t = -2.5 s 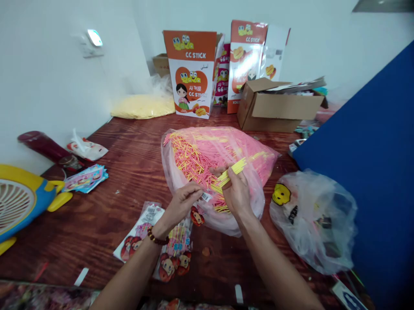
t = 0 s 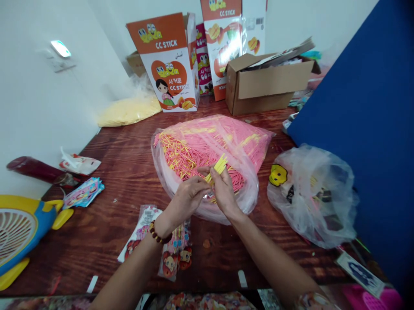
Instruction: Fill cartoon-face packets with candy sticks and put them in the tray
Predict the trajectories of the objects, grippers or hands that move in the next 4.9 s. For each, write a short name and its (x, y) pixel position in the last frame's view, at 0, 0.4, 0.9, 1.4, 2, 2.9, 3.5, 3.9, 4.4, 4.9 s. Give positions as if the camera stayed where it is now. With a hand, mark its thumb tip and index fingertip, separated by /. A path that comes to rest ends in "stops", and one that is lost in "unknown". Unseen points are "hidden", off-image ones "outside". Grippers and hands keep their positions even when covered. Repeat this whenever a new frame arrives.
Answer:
clear cartoon-face packet: (208, 198) (204, 201) (211, 202) (308, 216) (302, 255) (183, 234) (168, 234) (168, 232) (166, 228) (175, 213)
bunch of yellow candy sticks: (217, 168) (219, 169) (231, 170) (234, 175) (240, 175) (214, 183) (205, 176) (203, 172) (202, 169) (188, 165)
left hand: (209, 190)/(215, 193) (215, 190)/(218, 192) (216, 193)/(218, 196) (339, 205)/(333, 213) (311, 238)/(312, 245) (186, 216)/(189, 214) (163, 212)/(167, 211) (163, 210)/(168, 211) (167, 200)/(172, 204) (175, 189)/(181, 198)
right hand: (212, 169)/(207, 168) (212, 170)/(208, 170) (225, 166)/(222, 167) (232, 170)/(227, 174) (237, 173)/(234, 172) (221, 189)/(218, 188) (209, 180)/(208, 182) (206, 176)/(206, 177) (197, 168)/(199, 167) (181, 164)/(180, 164)

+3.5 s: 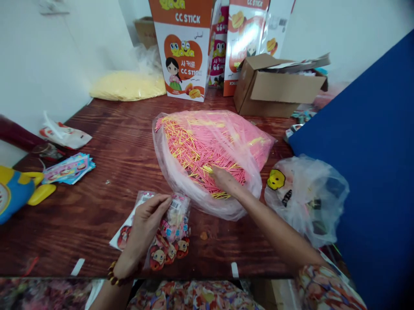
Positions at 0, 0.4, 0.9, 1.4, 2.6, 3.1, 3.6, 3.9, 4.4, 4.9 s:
clear cartoon-face packet: (174, 224) (174, 221) (172, 218) (185, 203) (183, 213) (188, 203) (188, 203) (189, 204) (191, 204) (193, 202)
bunch of yellow candy sticks: (208, 171) (206, 165) (212, 163) (210, 157) (208, 166) (216, 162) (214, 163) (212, 163) (215, 163) (208, 169)
left hand: (170, 201)/(173, 200) (170, 199)/(173, 200) (176, 190)/(179, 194) (189, 180)/(192, 189) (194, 186)/(190, 188) (193, 185)/(189, 197) (195, 186)/(190, 197) (195, 185)/(192, 196) (197, 186)/(195, 196) (200, 185)/(200, 190)
right hand: (212, 175)/(210, 177) (209, 170)/(208, 171) (207, 161)/(208, 161) (204, 155)/(201, 154) (203, 163)/(200, 164) (211, 158)/(208, 157) (208, 158)/(203, 159) (206, 160)/(203, 160) (209, 161)/(206, 161) (200, 175)/(194, 171)

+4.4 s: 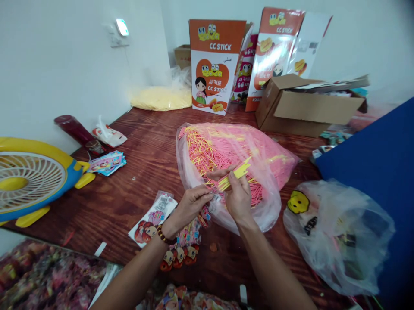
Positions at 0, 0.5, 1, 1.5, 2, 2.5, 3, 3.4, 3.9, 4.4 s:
clear cartoon-face packet: (207, 210) (209, 208) (212, 196) (207, 197) (209, 194) (204, 192) (191, 205) (184, 217) (175, 229) (180, 246)
bunch of yellow candy sticks: (235, 174) (227, 179) (224, 175) (213, 188) (214, 186) (208, 185) (196, 191) (187, 204) (174, 216) (177, 225)
clear cartoon-face packet: (152, 220) (152, 220) (152, 220) (152, 220) (152, 220) (152, 220) (152, 220) (152, 220) (152, 220) (156, 209)
left hand: (215, 194)/(211, 204) (217, 193)/(217, 198) (218, 183)/(218, 183) (216, 179)/(217, 178) (211, 179)/(214, 179) (205, 179)/(210, 178) (201, 197)/(198, 196) (190, 203)/(191, 203) (174, 220)/(176, 214) (162, 216)/(160, 205)
right hand: (229, 172)/(226, 171) (219, 183)/(213, 179) (225, 172)/(213, 167) (219, 176)/(211, 166) (225, 180)/(221, 178) (216, 180)/(216, 183) (204, 187)/(204, 187) (192, 191)/(194, 195) (178, 205)/(180, 207) (201, 200)/(200, 198)

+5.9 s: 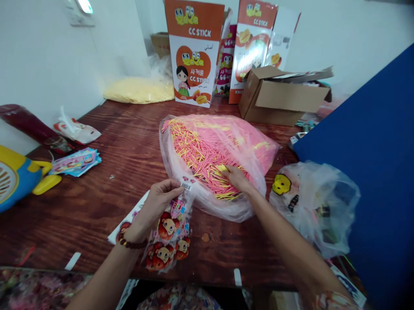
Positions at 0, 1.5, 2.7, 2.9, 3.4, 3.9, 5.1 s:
clear cartoon-face packet: (175, 211) (208, 202) (218, 182) (216, 183) (214, 178) (211, 169) (186, 191)
bunch of yellow candy sticks: (223, 170) (237, 167) (233, 159) (231, 160) (222, 159) (216, 160) (193, 177)
single candy stick: hidden hidden hidden hidden (260, 131) (299, 188) hidden
left hand: (186, 189)/(182, 192) (218, 181)/(215, 190) (225, 167)/(223, 168) (223, 168)/(222, 168) (213, 161)/(215, 161) (208, 155)/(210, 155) (184, 172)/(189, 171)
right hand: (222, 173)/(224, 175) (235, 163)/(232, 159) (231, 149)/(230, 155) (228, 145)/(227, 153) (263, 124)/(255, 126) (306, 192)/(303, 191) (202, 171)/(205, 178)

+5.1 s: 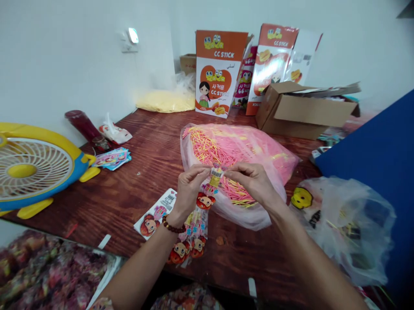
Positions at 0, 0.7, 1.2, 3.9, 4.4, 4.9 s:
clear cartoon-face packet: (210, 189) (198, 201) (183, 226) (198, 225) stops
bunch of yellow candy sticks: (215, 178) (203, 189) (191, 211) (191, 215) stops
left hand: (210, 171)/(214, 171) (199, 180)/(201, 180) (192, 211)/(186, 212) unknown
right hand: (226, 172)/(228, 179) (213, 181)/(217, 189) (198, 203)/(198, 209) (232, 197)/(234, 193) (235, 195)/(233, 193) (241, 193)/(239, 195)

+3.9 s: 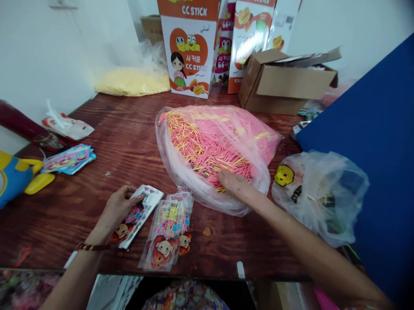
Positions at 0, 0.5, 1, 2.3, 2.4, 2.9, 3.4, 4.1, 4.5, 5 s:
clear cartoon-face packet: hidden (134, 216) (133, 216) (137, 213) (145, 214) (212, 227) (228, 218) (238, 216) (235, 216) (233, 222)
bunch of pink and yellow candy sticks: hidden hidden (225, 176) (228, 178) (228, 181) (232, 182) (244, 174) (240, 181) (240, 184) (255, 175)
right hand: (217, 185)/(219, 181) (220, 183)/(218, 180) (226, 180)/(223, 182) (223, 181)/(224, 171) (222, 183)/(223, 173) (229, 178)/(225, 177) (242, 173)/(237, 173) (238, 180)/(235, 182) (236, 185)/(239, 190) (250, 171)/(244, 169)

